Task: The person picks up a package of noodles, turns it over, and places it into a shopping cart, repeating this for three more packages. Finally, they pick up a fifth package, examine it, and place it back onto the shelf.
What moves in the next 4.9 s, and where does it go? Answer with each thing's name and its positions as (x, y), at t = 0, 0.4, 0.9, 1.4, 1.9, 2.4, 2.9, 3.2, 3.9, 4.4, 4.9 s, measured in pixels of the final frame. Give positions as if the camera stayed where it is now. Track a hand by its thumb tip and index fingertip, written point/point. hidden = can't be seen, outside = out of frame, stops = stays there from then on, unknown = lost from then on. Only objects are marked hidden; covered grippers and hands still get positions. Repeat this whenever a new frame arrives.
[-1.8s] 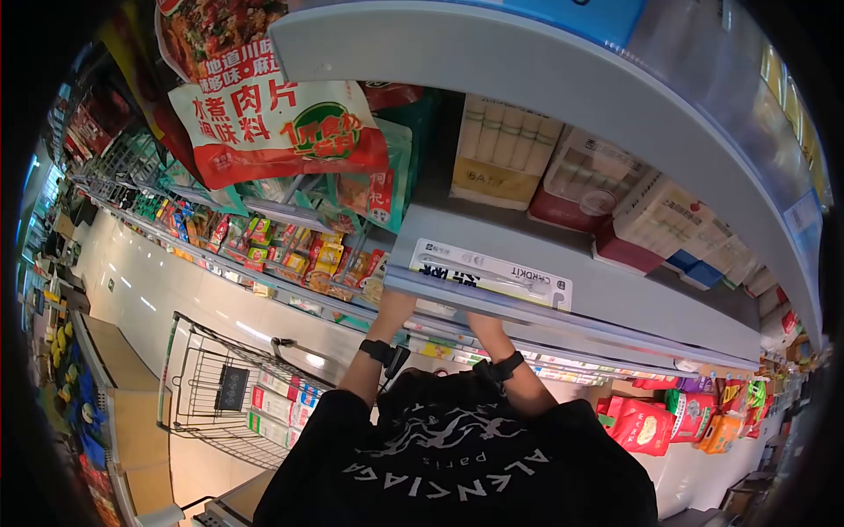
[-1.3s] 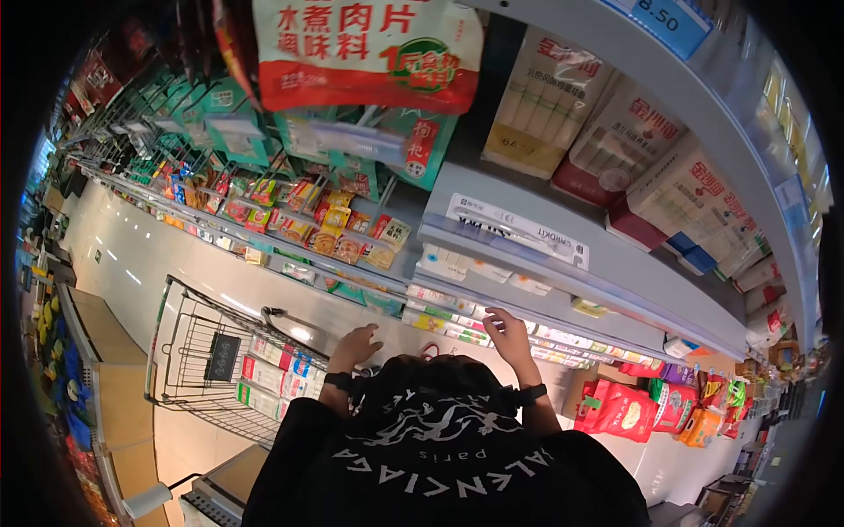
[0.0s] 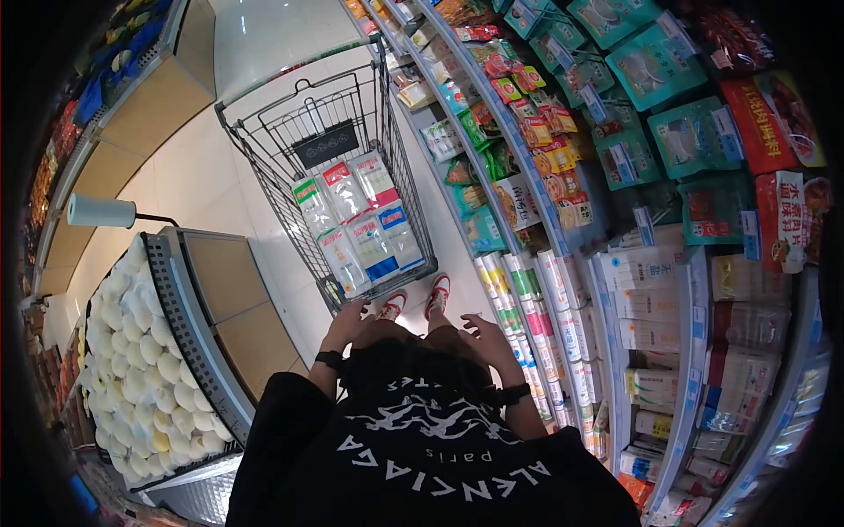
white noodle pack with blue label: (400, 235) (400, 235) (400, 235) (404, 229) (402, 239) (404, 235) (371, 238) (384, 259) (521, 400) (519, 510) outside
left hand: (374, 317)/(368, 304) (385, 306)/(379, 297) (381, 256)/(380, 257) (399, 249)/(398, 250) (395, 257)/(391, 262) (392, 251)/(388, 257) (351, 262)/(347, 268) (348, 285)/(348, 287) (478, 381)/(488, 368) (478, 480)/(507, 453) outside/(478, 515)
right hand: (460, 334)/(464, 318) (425, 262)/(440, 246) (427, 246)/(431, 240) (427, 253)/(431, 247) (427, 260)/(431, 254) (423, 268)/(428, 259) (426, 268)/(433, 256) (392, 310)/(385, 287) (466, 411)/(493, 372) (468, 476)/(496, 460) outside

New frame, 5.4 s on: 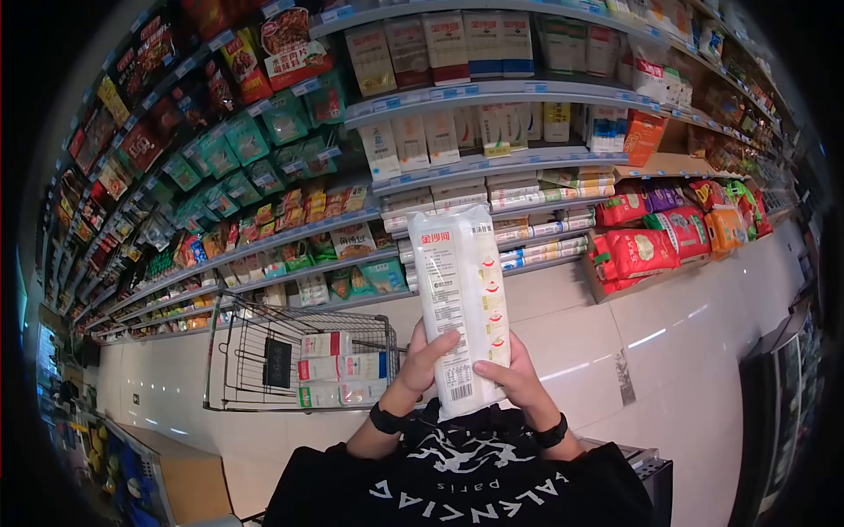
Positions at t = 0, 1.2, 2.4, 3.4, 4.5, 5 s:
white noodle pack with blue label: (460, 310) (473, 333) (410, 331) (414, 222) (410, 155) (382, 151)
left hand: (448, 332)/(461, 307) (461, 354)/(459, 326) (384, 327)/(424, 294) (388, 212)/(424, 201) (404, 158)/(399, 144) (378, 151)/(374, 144)
right hand: (476, 364)/(475, 325) (481, 388)/(484, 347) (467, 366)/(467, 351) (441, 246)/(438, 242) (412, 159)/(408, 148) (391, 158)/(388, 150)

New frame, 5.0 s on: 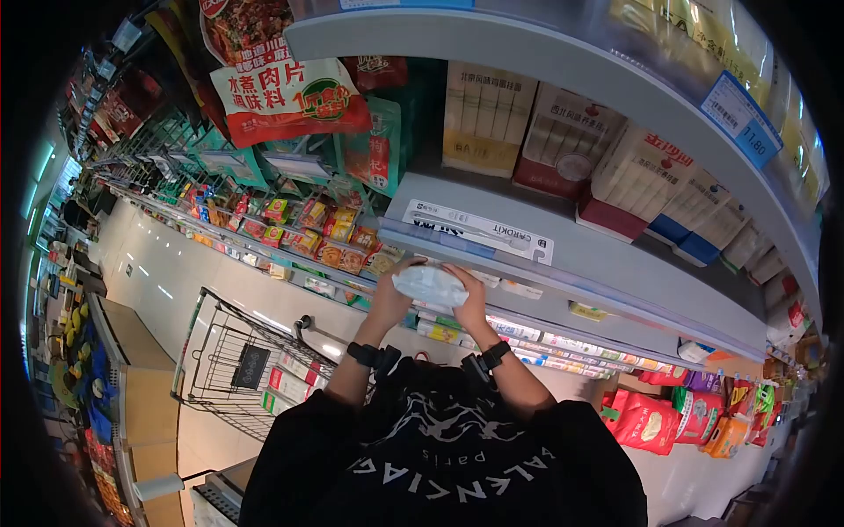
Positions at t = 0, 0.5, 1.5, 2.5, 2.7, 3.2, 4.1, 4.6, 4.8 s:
white noodle pack with blue label: (430, 287) (429, 271) (434, 263) stops
wire shopping cart: (261, 372) (261, 372) (261, 372) (261, 372) (261, 372) (261, 372) (269, 385) stops
left hand: (423, 285)/(423, 266) (425, 260)/(421, 250) (403, 299)/(401, 282) (383, 448)/(379, 434) (368, 471)/(361, 458) (326, 486)/(321, 477) (266, 435)/(267, 435) stops
right hand: (443, 287)/(445, 267) (433, 272)/(444, 259) (466, 317)/(471, 299) (458, 440)/(459, 426) (438, 453)/(436, 439) (380, 456)/(379, 443) (297, 396)/(297, 382) (292, 401)/(296, 389) (287, 407)/(289, 399)

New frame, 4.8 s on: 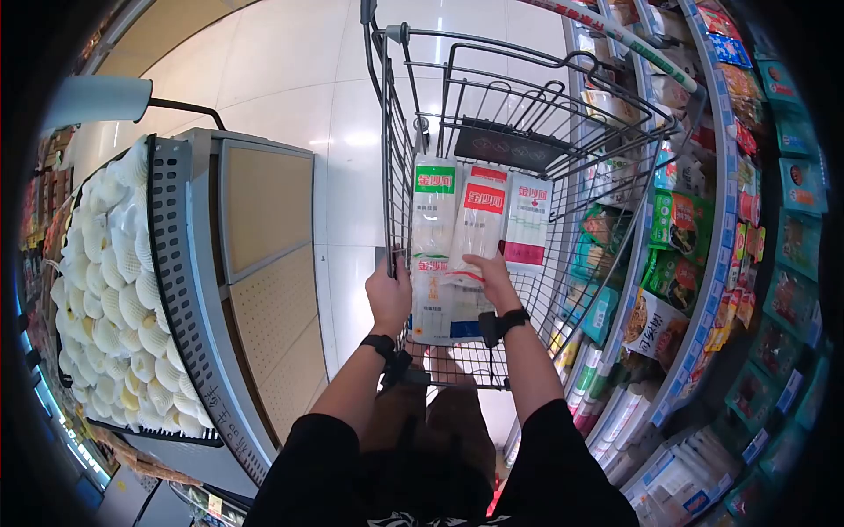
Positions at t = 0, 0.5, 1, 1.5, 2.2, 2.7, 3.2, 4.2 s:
white noodle pack with red label: (479, 224) (530, 446) outside outside outside outside outside outside
wire shopping cart: (488, 208) (504, 200) (518, 250) stops
left hand: (403, 261)/(399, 252) (406, 254)/(398, 238) outside outside outside outside outside outside
right hand: (465, 259)/(473, 245) (492, 495)/(527, 455) outside outside outside outside outside outside

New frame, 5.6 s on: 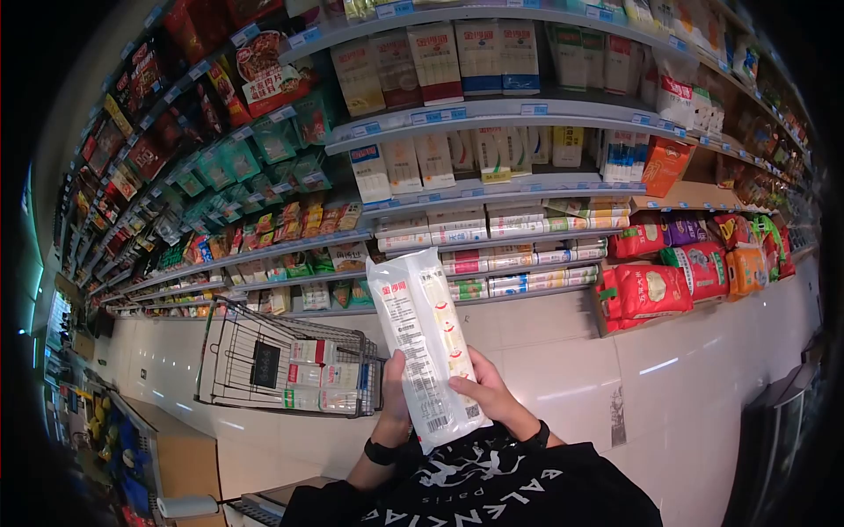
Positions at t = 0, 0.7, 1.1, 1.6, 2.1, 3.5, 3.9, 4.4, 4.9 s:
white noodle pack with red label: (429, 348) (473, 279) (491, 228) (502, 180) (587, 173) (668, 87) (633, 78) (629, 72) (629, 72)
left hand: (395, 352)/(427, 340) (475, 307)/(474, 287) (487, 256)/(469, 226) (534, 228)/(518, 201) (582, 194)/(588, 190) (654, 94)/(653, 85) (650, 98)/(644, 86) (639, 134)/(631, 118) (604, 208)/(590, 195)
right hand: (449, 383)/(442, 353) (483, 322)/(484, 294) (497, 268)/(503, 246) (519, 240)/(528, 213) (601, 205)/(612, 186) (654, 95)/(658, 87) (635, 82)/(635, 79) (648, 77)/(649, 72) (609, 180)/(603, 172)

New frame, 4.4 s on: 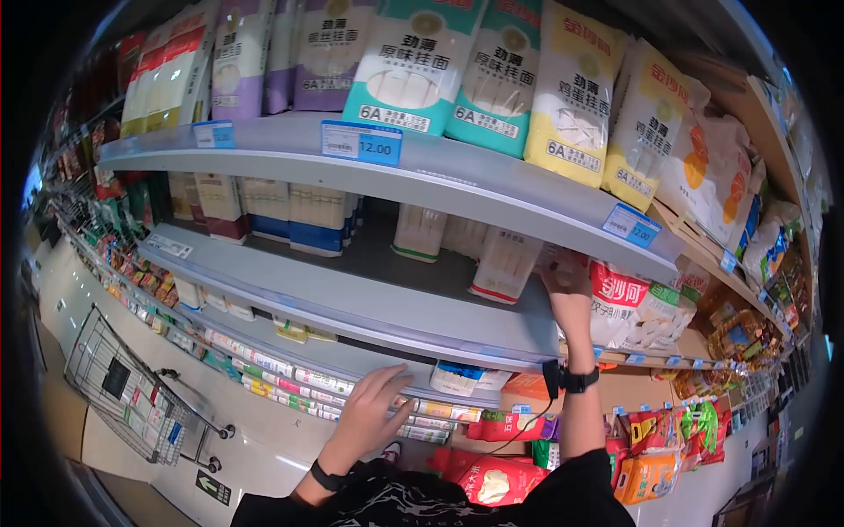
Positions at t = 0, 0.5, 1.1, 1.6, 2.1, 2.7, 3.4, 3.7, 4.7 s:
wire shopping cart: (136, 398) (136, 398) (136, 398) (136, 398) (122, 396) (105, 392) (98, 429) stops
left hand: (409, 405)/(405, 374) (263, 480)/(248, 459) (141, 516)/(134, 509) outside outside outside outside outside (194, 516)/(188, 515)
right hand: (544, 273)/(556, 261) (340, 435)/(338, 421) (176, 440)/(169, 438) (164, 432)/(160, 428) (167, 419)/(162, 407) (177, 431)/(170, 422) (219, 473)/(223, 466) (224, 470)/(228, 464) (224, 465)/(226, 445)

